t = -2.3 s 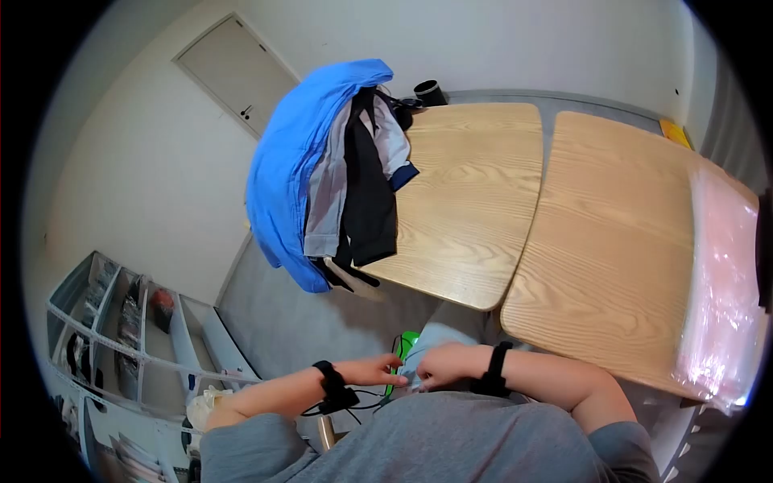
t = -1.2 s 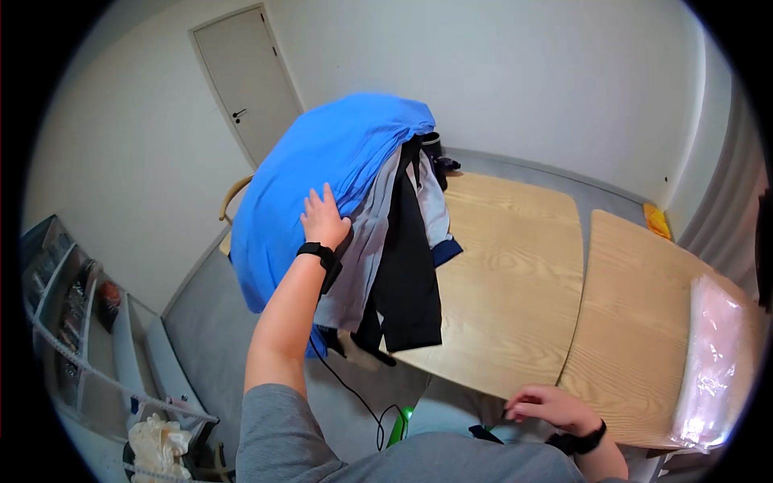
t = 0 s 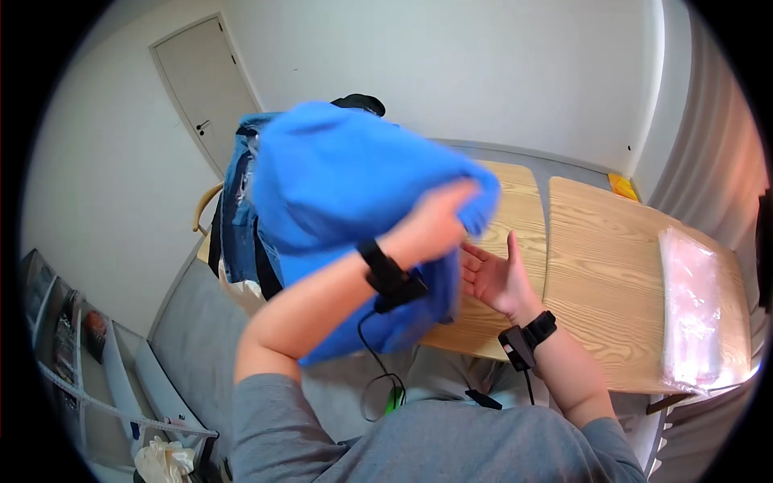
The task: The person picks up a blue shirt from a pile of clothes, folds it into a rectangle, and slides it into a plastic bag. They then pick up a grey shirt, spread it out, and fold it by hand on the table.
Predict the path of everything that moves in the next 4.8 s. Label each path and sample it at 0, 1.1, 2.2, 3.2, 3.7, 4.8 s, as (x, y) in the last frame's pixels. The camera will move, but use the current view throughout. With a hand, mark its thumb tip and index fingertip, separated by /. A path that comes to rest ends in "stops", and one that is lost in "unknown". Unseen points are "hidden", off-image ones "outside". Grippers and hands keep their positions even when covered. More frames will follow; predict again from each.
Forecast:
blue cloth: (356, 211) (488, 288) (499, 275) (509, 282) (510, 279) (560, 310)
grey shirt: hidden (389, 249) (400, 184) (334, 181) (327, 181) (327, 181)
pile of clothes with ripped jeans and black garments: (248, 211) (248, 211) (248, 211) (248, 211) (248, 211) (308, 218)
left hand: (471, 207)/(479, 186) (386, 252)/(380, 218) (346, 97)/(344, 84) (292, 177)/(265, 154) (401, 323)/(406, 266) (331, 249)/(338, 229)
right hand: (504, 232)/(463, 244) (613, 283)/(617, 266) (604, 208)/(588, 201) (612, 270)/(610, 256) (634, 252)/(622, 244) (641, 295)/(631, 296)

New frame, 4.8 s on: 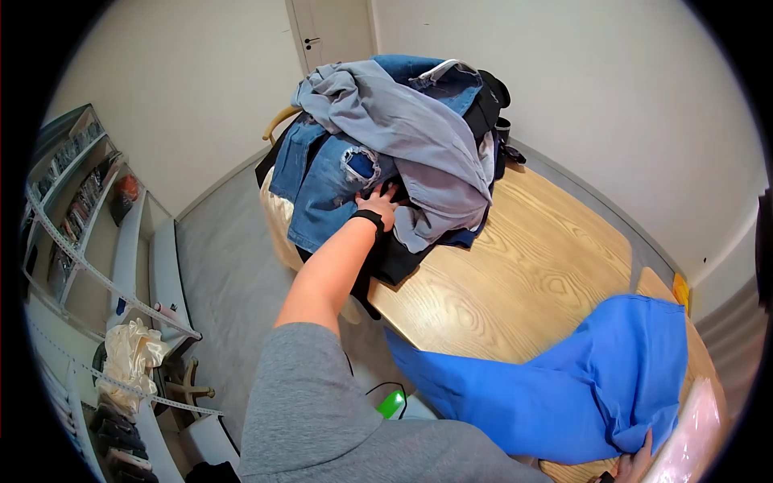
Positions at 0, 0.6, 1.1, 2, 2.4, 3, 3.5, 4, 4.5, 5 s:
blue cloth: (574, 392) (589, 413) (586, 397) (586, 397) (586, 397) (581, 401) (551, 362) (691, 171) (569, 340) (557, 359)
pile of clothes with ripped jeans and black garments: (374, 175) (374, 168) (403, 175) stops
left hand: (384, 218)/(401, 200) (388, 211)/(394, 191) (460, 397)/(487, 364) unknown
right hand: (651, 426)/(643, 420) (650, 449)/(647, 442) (648, 482)/(666, 474) outside outside/(667, 473) (670, 471)/(671, 478) (704, 416)/(702, 409) unknown

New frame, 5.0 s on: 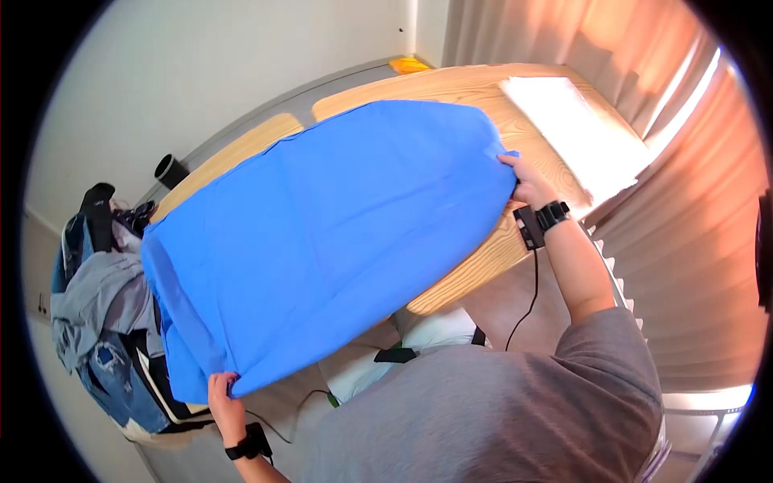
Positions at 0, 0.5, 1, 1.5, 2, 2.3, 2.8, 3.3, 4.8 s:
blue cloth: (326, 235) (311, 237) (348, 235) (335, 232) (333, 229) (361, 236) (350, 234) (334, 244) (335, 213)
left hand: (230, 387)/(231, 375) (232, 384)/(231, 376) (236, 385)/(235, 375) (238, 379)/(235, 375) (240, 375)/(242, 361) (247, 374)/(244, 362) (245, 382)/(244, 363) (209, 412)/(209, 412) (288, 250)/(293, 264)
right hand: (503, 145)/(492, 147) (446, 186)/(422, 172) (594, 158)/(590, 151) (469, 90)/(472, 95) (471, 61)/(477, 55) (536, 139)/(536, 137) (560, 230)/(548, 228) (585, 235)/(593, 214) (314, 264)/(291, 229)

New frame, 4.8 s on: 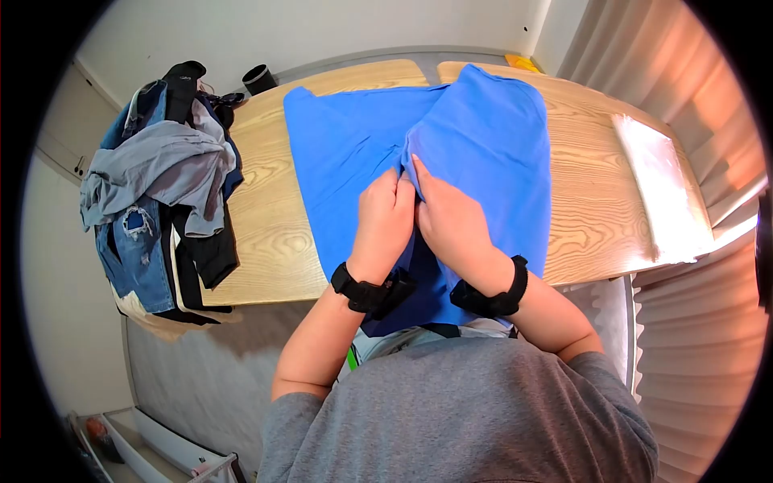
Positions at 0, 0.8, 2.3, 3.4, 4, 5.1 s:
blue cloth: (429, 169) (433, 176) (403, 58) (410, 181) (423, 208) (425, 192)
right hand: (422, 199)/(415, 157) (426, 216)/(427, 169) unknown

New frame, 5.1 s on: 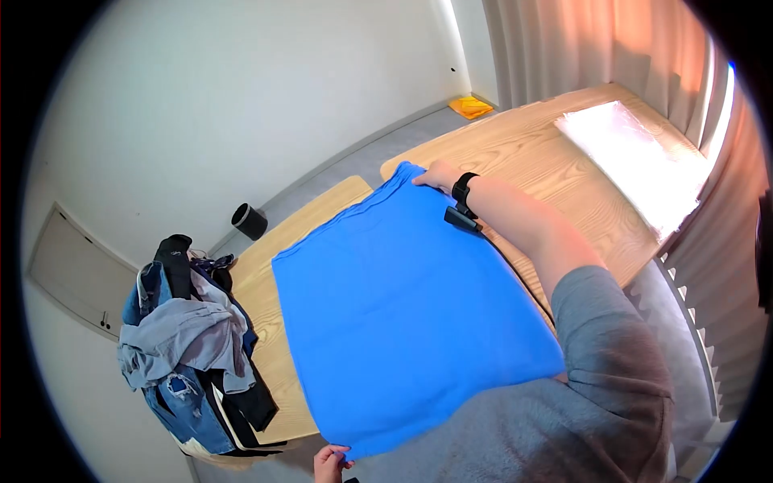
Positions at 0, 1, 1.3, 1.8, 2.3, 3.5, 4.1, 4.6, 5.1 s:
blue cloth: (405, 308) (404, 312) (408, 314) (411, 332) (392, 392) (397, 304) (330, 240) (410, 333) (427, 323)
left hand: (339, 453)/(344, 449) (341, 447)/(347, 444) (340, 444)/(346, 445) (328, 446)/(332, 444) outside/(279, 479) (285, 316)/(278, 315) (206, 303)/(200, 286) (325, 422)/(329, 408) (356, 412)/(358, 397)
right hand: (414, 180)/(426, 178) (440, 189)/(445, 197) (494, 218)/(491, 217) (554, 342)/(544, 341) (620, 333)/(605, 301) (433, 204)/(442, 204) (456, 117)/(444, 107) (569, 296)/(550, 286) (547, 292)/(538, 289)

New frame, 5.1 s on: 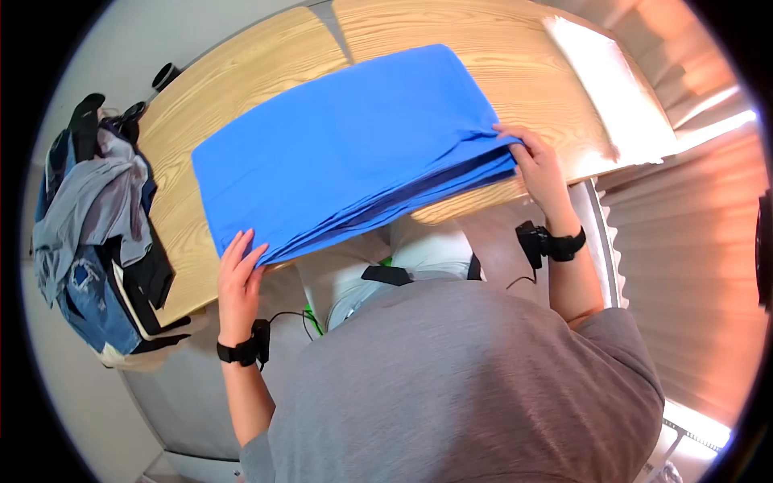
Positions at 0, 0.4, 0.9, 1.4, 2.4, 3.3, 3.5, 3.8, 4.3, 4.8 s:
blue cloth: (356, 151) (349, 151) (349, 151) (349, 151) (341, 156) (414, 108) (405, 107) (418, 124) (421, 127) (424, 132)
left hand: (259, 266)/(263, 243) (261, 261)/(257, 234) (342, 154)/(333, 92) (244, 153)/(227, 115) (217, 216)/(226, 218) (407, 58)/(405, 44) (489, 92)/(478, 80) (450, 82)/(441, 73) (428, 42)/(416, 35) (441, 51)/(432, 45)
right hand: (510, 143)/(500, 136) (516, 145)/(505, 134) (382, 100)/(378, 66) (441, 108)/(439, 70) (372, 207)/(361, 171) (460, 145)/(444, 135) (516, 121)/(481, 119) (517, 117)/(489, 114) (498, 152)/(500, 145) (508, 148)/(513, 146)

